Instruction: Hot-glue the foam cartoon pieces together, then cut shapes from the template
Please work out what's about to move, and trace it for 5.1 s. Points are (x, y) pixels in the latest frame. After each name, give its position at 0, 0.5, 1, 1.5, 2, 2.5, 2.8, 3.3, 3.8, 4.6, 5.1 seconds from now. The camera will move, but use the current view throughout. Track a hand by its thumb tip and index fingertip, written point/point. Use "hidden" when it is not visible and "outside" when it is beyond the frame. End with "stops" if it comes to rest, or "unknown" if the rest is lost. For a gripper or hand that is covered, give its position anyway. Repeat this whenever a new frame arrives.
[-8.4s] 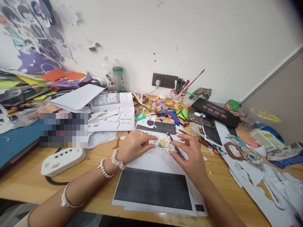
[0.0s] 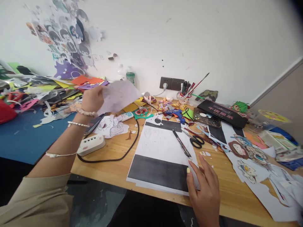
fox and rabbit paper template: (118, 96) (130, 120) (161, 187) (149, 209) (142, 200) (137, 200) (138, 199) (138, 194) (142, 200) (143, 188) (146, 175)
black-handled scissors: (195, 139) (195, 139) (195, 139) (195, 139) (195, 139) (194, 139) (193, 138) (220, 139) (197, 163) (183, 154) (184, 168)
right hand: (190, 173)/(190, 162) (191, 174)/(190, 160) (192, 185)/(187, 182) (194, 213)/(182, 199) (197, 178)/(190, 181) (196, 142)/(196, 141) (195, 142)/(199, 144) (208, 144)/(207, 144) (177, 163)/(181, 167) (174, 159)/(180, 162) (181, 172)/(181, 177)

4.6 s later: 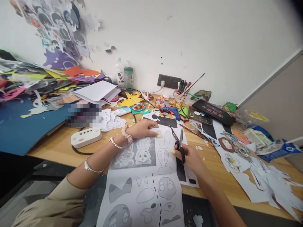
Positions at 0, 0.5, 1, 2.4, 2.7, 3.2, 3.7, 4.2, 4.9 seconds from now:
fox and rabbit paper template: (143, 173) (147, 170) (147, 171) (149, 163) (148, 163) stops
black-handled scissors: (179, 145) (177, 151) (178, 152) (171, 132) (170, 134) (167, 129) stops
left hand: (161, 136)/(157, 133) (159, 130)/(157, 133) (160, 130)/(155, 134) (156, 125)/(152, 129) (158, 127)/(152, 132) stops
right hand: (171, 151)/(176, 153) (177, 162)/(176, 167) (177, 166)/(183, 173) (177, 145)/(178, 158) (179, 145)/(168, 156) (173, 143)/(166, 156) stops

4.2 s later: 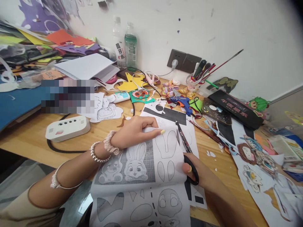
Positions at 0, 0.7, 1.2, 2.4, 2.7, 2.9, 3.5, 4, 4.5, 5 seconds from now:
fox and rabbit paper template: (141, 183) (141, 184) (142, 185) (140, 186) (138, 186) (138, 186) (136, 188) (135, 189) stops
left hand: (163, 131)/(153, 135) (163, 131)/(153, 135) (162, 132)/(154, 136) (164, 133)/(155, 137) (163, 134)/(154, 137) (164, 135)/(154, 138) (164, 137)/(155, 139) (163, 139)/(155, 142) (163, 141)/(155, 143) (163, 142)/(156, 144)
right hand: (182, 162)/(166, 164) (182, 162)/(168, 166) (182, 163)/(169, 166) (181, 163)/(166, 165) (181, 164)/(169, 169) (182, 163)/(170, 170) (180, 166)/(185, 177) (178, 170)/(183, 176) (180, 174)/(187, 179) (180, 175)/(187, 180)

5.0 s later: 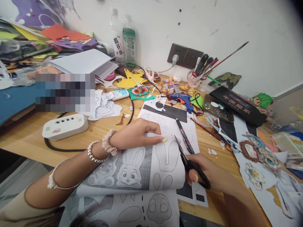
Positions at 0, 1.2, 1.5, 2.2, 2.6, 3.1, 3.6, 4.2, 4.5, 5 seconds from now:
fox and rabbit paper template: (133, 190) (134, 192) (135, 179) (156, 119) (145, 122) (137, 119) (107, 82) (153, 95) (154, 98) (138, 90)
black-handled scissors: (187, 162) (189, 132) (200, 130) (245, 128) (245, 126) (245, 129) (232, 133) (228, 136) (221, 135) (189, 144)
left hand: (163, 140)/(156, 142) (173, 139)/(168, 139) (164, 128)/(165, 115) (164, 172)/(175, 161) (151, 172)/(146, 144) (141, 161)/(128, 138) (160, 145)/(162, 140) (167, 115)/(167, 134) (163, 116)/(164, 136) (158, 113)/(160, 118)
right hand: (181, 174)/(188, 179) (177, 145)/(177, 141) (183, 134)/(182, 132) (225, 123)/(214, 118) (222, 119)/(221, 117) (215, 122)/(219, 121) (204, 124)/(206, 125) (194, 129)/(193, 124) (192, 128)/(193, 125) (183, 147)/(167, 156)

